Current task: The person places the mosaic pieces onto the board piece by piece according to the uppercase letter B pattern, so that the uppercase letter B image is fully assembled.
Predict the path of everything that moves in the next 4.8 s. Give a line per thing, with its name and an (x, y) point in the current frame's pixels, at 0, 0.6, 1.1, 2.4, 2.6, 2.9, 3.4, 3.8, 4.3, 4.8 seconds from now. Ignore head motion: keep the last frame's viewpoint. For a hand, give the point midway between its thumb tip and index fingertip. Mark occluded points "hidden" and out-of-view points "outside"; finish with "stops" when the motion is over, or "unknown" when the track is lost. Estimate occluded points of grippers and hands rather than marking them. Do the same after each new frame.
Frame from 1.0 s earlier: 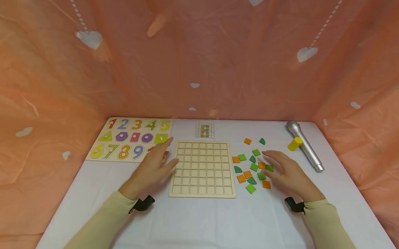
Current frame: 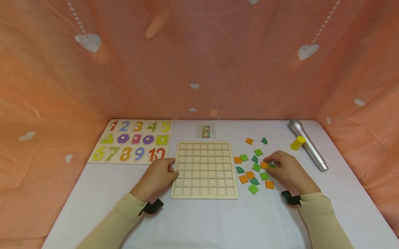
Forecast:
orange square tile: (264, 165) (261, 161) (223, 152) (197, 153) stops
right hand: (262, 166) (259, 162) (222, 153) (194, 153) (199, 152) (225, 150) (259, 156) (269, 166) (270, 169) (267, 165)

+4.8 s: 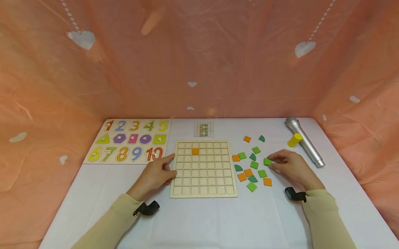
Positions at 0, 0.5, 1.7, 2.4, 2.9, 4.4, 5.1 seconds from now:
green square tile: (267, 162) (230, 146) (203, 150) stops
teal quarter-circle tile: (262, 138) (262, 138) (262, 138) (262, 138) (262, 138) (256, 140) (215, 147)
right hand: (265, 162) (229, 148) (201, 150) (200, 152) (227, 140) (253, 141) (212, 148)

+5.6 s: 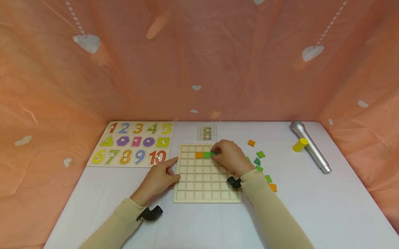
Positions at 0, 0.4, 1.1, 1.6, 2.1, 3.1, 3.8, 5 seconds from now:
orange square tile: (274, 187) (274, 187) (274, 187) (274, 187) (274, 187) (273, 187) (260, 177) (215, 161)
right hand: (209, 155) (209, 156) (209, 156) (226, 152) (248, 166) (270, 188) (258, 179) (213, 162)

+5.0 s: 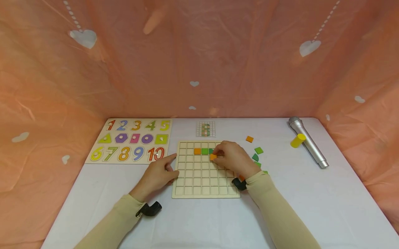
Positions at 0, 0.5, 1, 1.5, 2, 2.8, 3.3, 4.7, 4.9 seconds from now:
teal quarter-circle tile: (255, 180) (255, 180) (255, 180) (255, 180) (255, 180) (255, 180) (254, 179) (229, 164) (218, 164)
right hand: (211, 158) (211, 158) (210, 159) (210, 160) (219, 154) (257, 172) (254, 179) (226, 167) (215, 165)

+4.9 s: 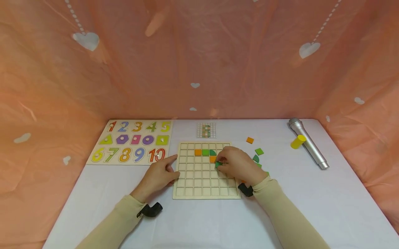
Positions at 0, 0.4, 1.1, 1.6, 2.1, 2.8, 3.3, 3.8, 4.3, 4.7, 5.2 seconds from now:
green square tile: (259, 151) (259, 151) (259, 151) (259, 151) (259, 151) (259, 151) (259, 151) (246, 149) (209, 159) (205, 166) (205, 166)
right hand: (215, 166) (211, 167) (211, 166) (219, 160) (245, 150) (258, 150) (258, 152) (245, 151) (208, 160) (204, 167) (204, 168)

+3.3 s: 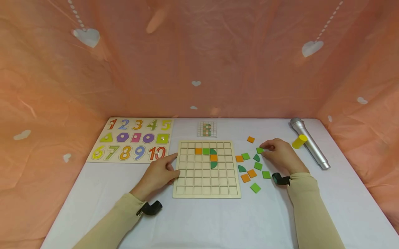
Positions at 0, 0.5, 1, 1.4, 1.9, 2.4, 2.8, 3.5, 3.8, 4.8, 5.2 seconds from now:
green square tile: (260, 150) (247, 148) (210, 158) (206, 165) stops
green square tile: (246, 156) (246, 156) (246, 156) (246, 156) (246, 156) hidden hidden (246, 156) (246, 155) (199, 158) (198, 158)
right hand: (259, 151) (246, 150) (209, 159) (204, 166) (204, 167) (212, 159) (231, 153) (244, 157) (245, 157) (197, 159) (196, 159)

